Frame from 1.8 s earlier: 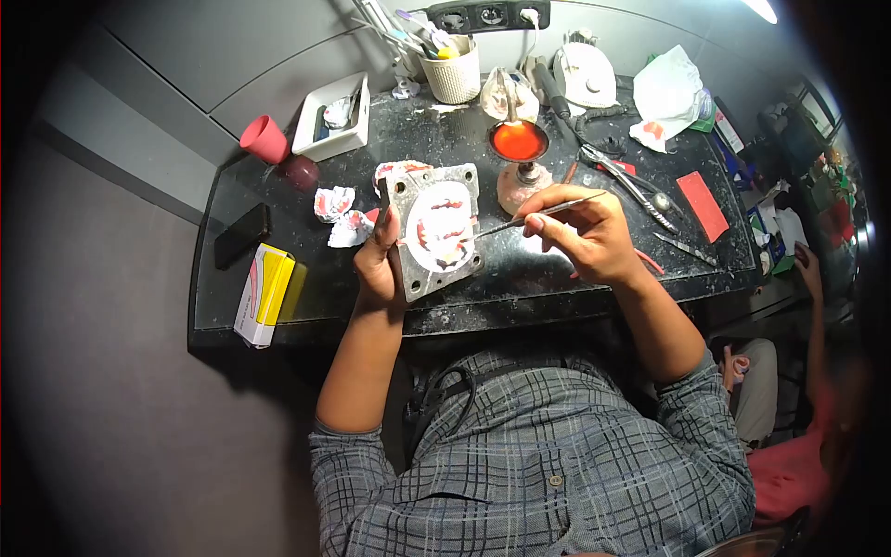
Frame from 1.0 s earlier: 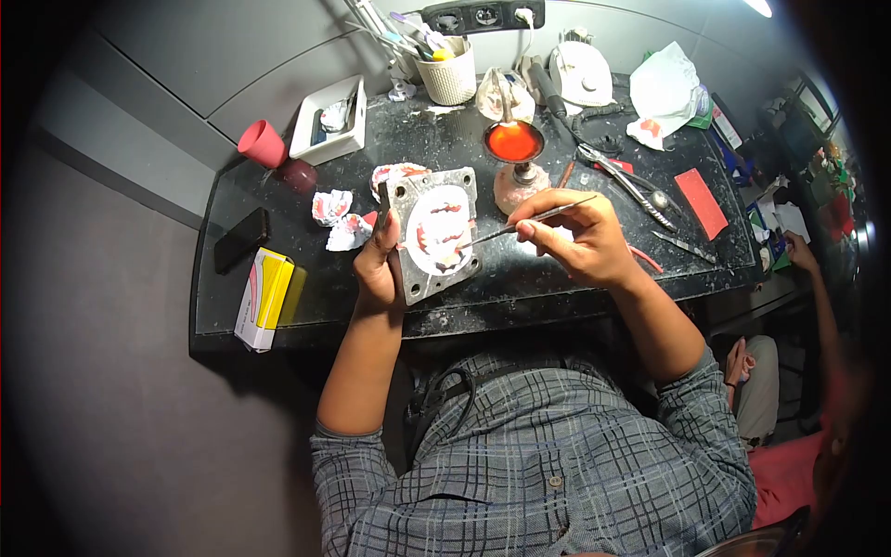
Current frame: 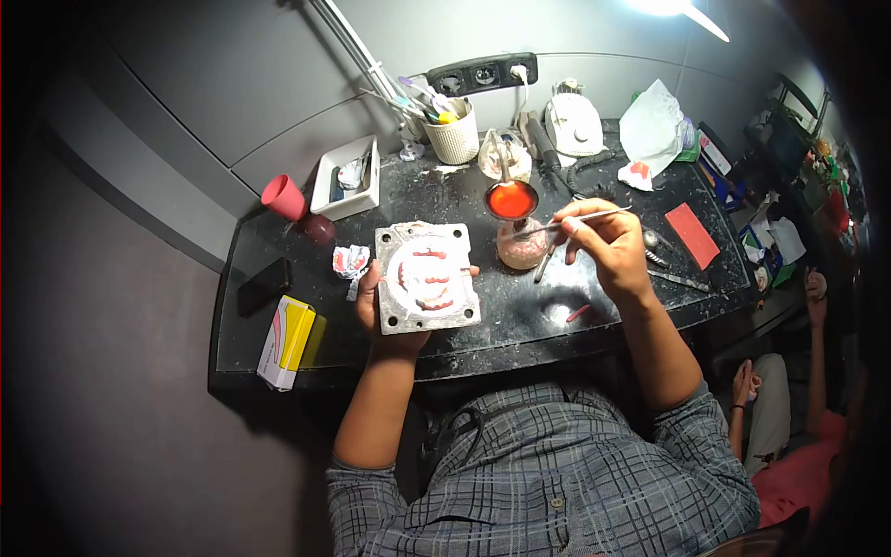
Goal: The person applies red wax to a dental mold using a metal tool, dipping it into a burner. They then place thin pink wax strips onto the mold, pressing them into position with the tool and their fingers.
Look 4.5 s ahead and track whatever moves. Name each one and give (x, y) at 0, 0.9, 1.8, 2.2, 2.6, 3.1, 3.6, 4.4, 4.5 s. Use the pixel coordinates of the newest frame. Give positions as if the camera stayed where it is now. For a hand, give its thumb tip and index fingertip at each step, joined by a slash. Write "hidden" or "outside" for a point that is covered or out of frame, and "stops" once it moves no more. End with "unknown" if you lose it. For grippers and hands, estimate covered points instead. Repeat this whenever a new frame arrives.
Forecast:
thin metal wax tool: (568, 223) (528, 259) (582, 204) (578, 206) (524, 259) (526, 254) (531, 251) (524, 267) (521, 273)
left hand: (365, 256)/(425, 223) (381, 267)/(418, 233) (383, 267)/(424, 226) (382, 268)/(418, 224) (380, 269)/(419, 223) (377, 266)/(422, 223) (371, 262)/(419, 223) (375, 253)/(419, 228) (382, 254)/(425, 231)
right hand: (567, 219)/(557, 215) (526, 258)/(520, 255) (580, 200)/(573, 195) (575, 204)/(568, 198) (529, 255)/(520, 252) (529, 249)/(523, 248) (536, 244)/(530, 244) (531, 270)/(518, 261) (526, 275)/(514, 267)

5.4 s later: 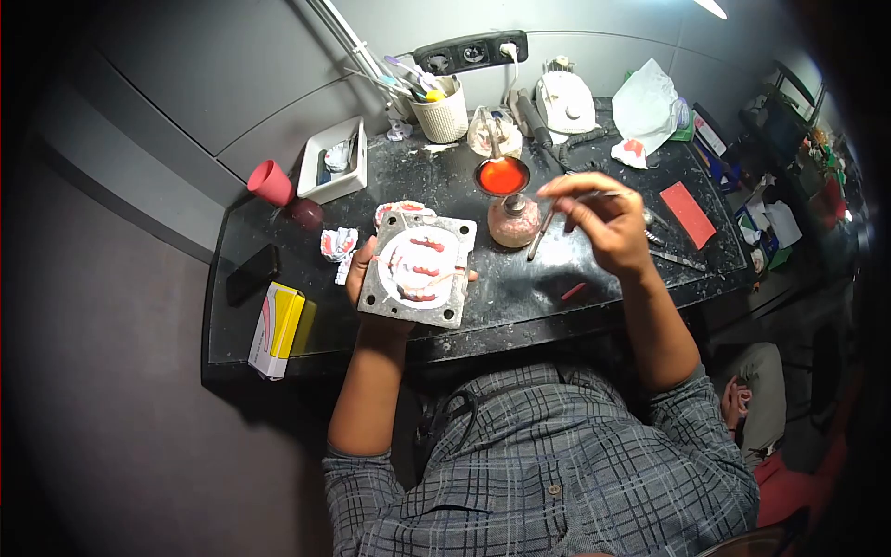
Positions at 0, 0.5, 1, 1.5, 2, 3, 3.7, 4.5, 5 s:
thin metal wax tool: (574, 196) (576, 178) (572, 212) (517, 258) (519, 259) (534, 244) (571, 191) (521, 259) (520, 259)
left hand: (365, 233)/(416, 208) (369, 234)/(418, 210) (370, 236)/(420, 211) (372, 235)/(417, 208) (363, 233)/(420, 209) (369, 234)/(419, 207) (375, 233)/(422, 212) (382, 236)/(433, 218) (381, 238)/(429, 218)
right hand: (561, 201)/(549, 188) (575, 183)/(565, 171) (562, 217)/(552, 206) (520, 264)/(508, 256) (523, 262)/(511, 256) (534, 254)/(521, 244) (571, 190)/(566, 184) (527, 262)/(518, 252) (529, 260)/(518, 253)

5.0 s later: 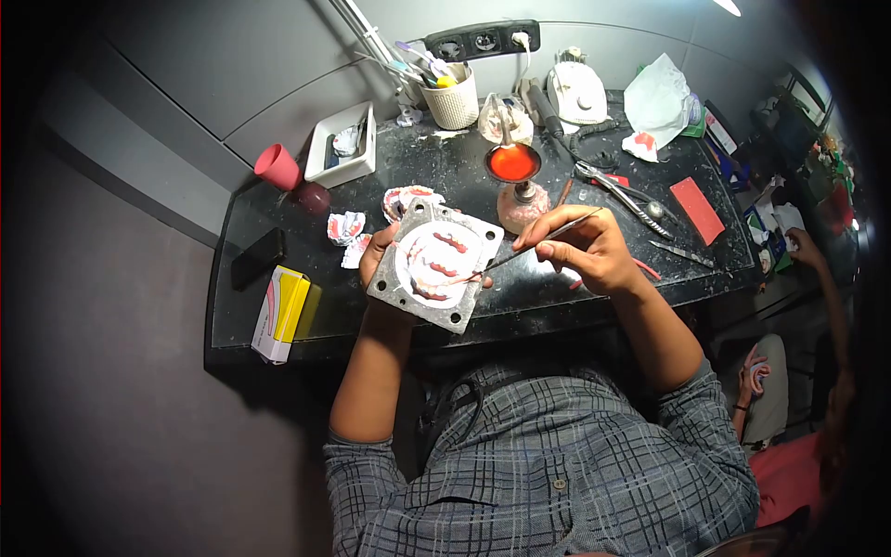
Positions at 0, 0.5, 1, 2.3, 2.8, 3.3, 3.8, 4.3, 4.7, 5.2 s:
metal dental flask with plaster mold: (436, 263) (438, 263) (432, 258) (431, 249) (420, 242) (415, 241) (415, 242) (417, 242) (419, 245) (428, 251)
thin metal wax tool: (530, 245) (535, 244) (572, 199) (563, 214) (529, 248) (519, 252) (519, 251) (599, 200) (596, 200) (570, 229)
left hand: (389, 221)/(439, 203) (390, 218)/(444, 201) (389, 219)/(439, 203) (380, 218)/(426, 192) (364, 229)/(402, 193) (354, 230)/(394, 191) (355, 232)/(392, 193) (357, 231)/(398, 193) (359, 229)/(401, 192) (371, 228)/(418, 190)
right hand: (539, 247)/(529, 240) (539, 249)/(526, 240) (568, 206)/(559, 196) (560, 219)/(550, 208) (533, 251)/(522, 241) (527, 257)/(515, 246) (533, 245)/(517, 241) (602, 195)/(591, 189) (597, 196)/(587, 190) (568, 228)/(558, 217)

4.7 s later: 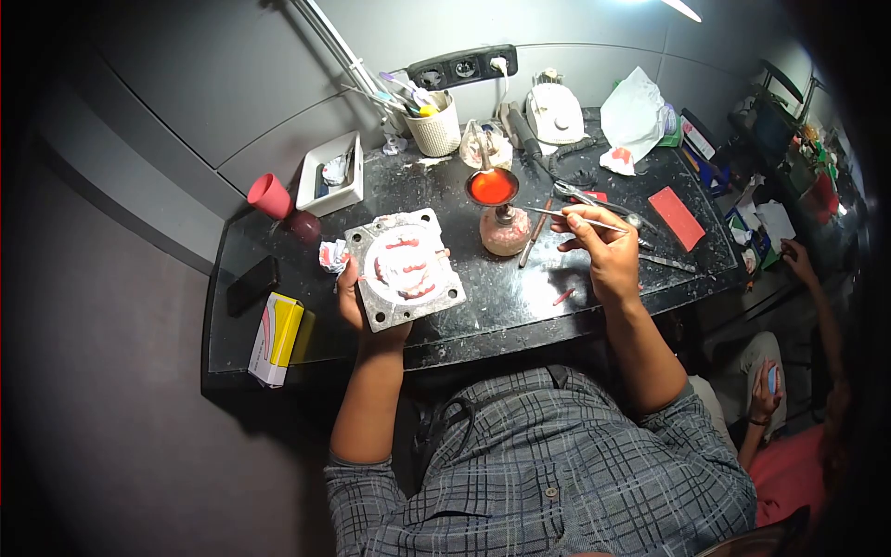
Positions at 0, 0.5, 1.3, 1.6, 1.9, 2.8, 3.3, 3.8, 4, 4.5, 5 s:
metal dental flask with plaster mold: (405, 269) (413, 274) (411, 275) (430, 278) (439, 280) (442, 295) (443, 305) stops
thin metal wax tool: (571, 217) (546, 246) (522, 270) (579, 244) (562, 275) (538, 303) (538, 303) hidden hidden hidden hidden
short pink wax strip: (564, 297) (564, 297) (564, 297) (564, 297) (564, 297) (538, 291) (521, 288) (469, 288) (462, 284) (474, 255) (459, 281)
left hand: (348, 255)/(387, 220) (359, 254)/(403, 217) (350, 251)/(399, 223) (377, 255)/(421, 228) (390, 252)/(421, 233) (399, 294)/(405, 267) (408, 314)/(399, 279) (466, 296)/(461, 288) (457, 283)/(452, 283) (428, 262)/(419, 257) (416, 270)/(417, 258)
right hand: (572, 213)/(563, 208) (545, 246)/(535, 236) (527, 273)/(515, 264) (572, 228)/(584, 246) (594, 243)/(612, 254) (571, 303)/(566, 294) (530, 280)/(531, 274) (484, 280)/(483, 277) (476, 285)/(476, 268) (492, 254)/(485, 246) (478, 274)/(476, 269)

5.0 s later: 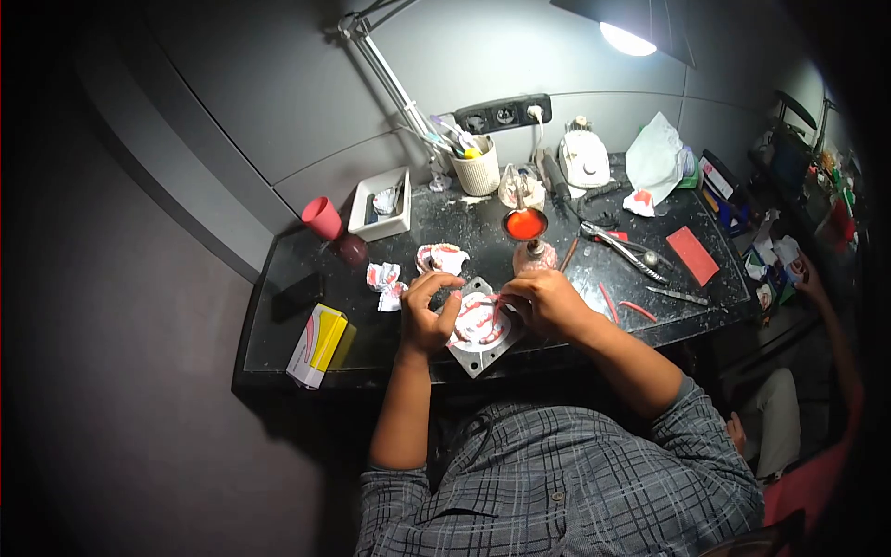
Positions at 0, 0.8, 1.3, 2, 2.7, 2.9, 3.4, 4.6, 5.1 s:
left hand: (455, 293)/(457, 283) (488, 299)/(486, 293) (457, 296)/(461, 274) (477, 305)/(480, 285) (470, 308)/(480, 300) stops
right hand: (509, 300)/(507, 296) (506, 304)/(500, 292) (506, 303)/(504, 296) (502, 306)/(501, 298) (511, 302)/(502, 299) (509, 302)/(499, 299) (514, 305)/(498, 297) (518, 314)/(502, 302) (527, 320)/(503, 298)

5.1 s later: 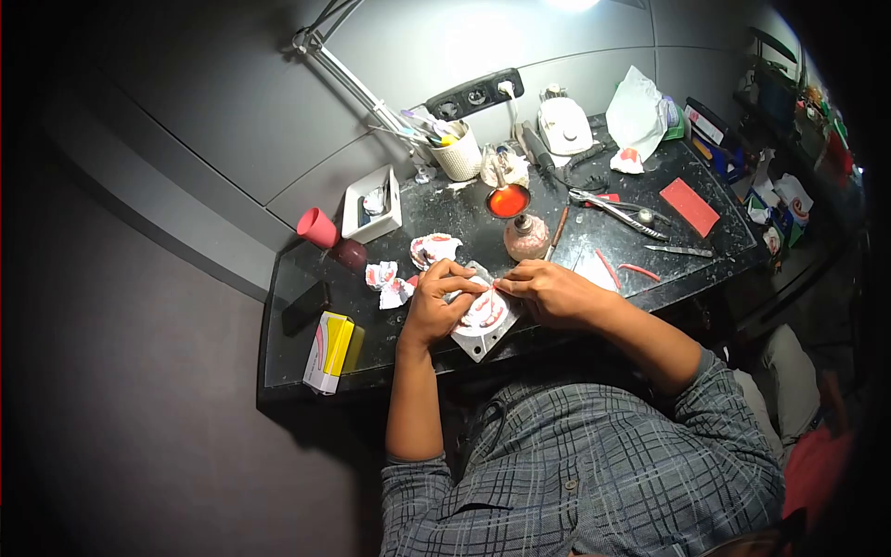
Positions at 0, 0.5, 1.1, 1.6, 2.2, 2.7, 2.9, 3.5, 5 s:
metal dental flask with plaster mold: (480, 309) (480, 309) (476, 312) (481, 314) (478, 315) (476, 315) (474, 315) (469, 335) (429, 244)
thin metal wax tool: hidden hidden (565, 271) (565, 271) (565, 271) (565, 271) (565, 271) (565, 271) (577, 180)
short pink wax strip: (491, 285) (490, 286) (470, 332) stops
left hand: (472, 292)/(481, 282) (471, 293)/(481, 284) (436, 268)/(435, 246) (516, 343)/(480, 308) (484, 349)/(479, 333) (480, 346)/(440, 306) (481, 345)/(435, 302) (399, 328)/(456, 290) (372, 245)/(417, 208)
right hand: (524, 298)/(497, 279) (524, 298)/(496, 279) (540, 320)/(518, 311) (536, 318)/(527, 305) (518, 352)/(488, 319) (500, 356)/(472, 280) (494, 354)/(475, 269) (505, 375)/(470, 292) (569, 165)/(555, 160)

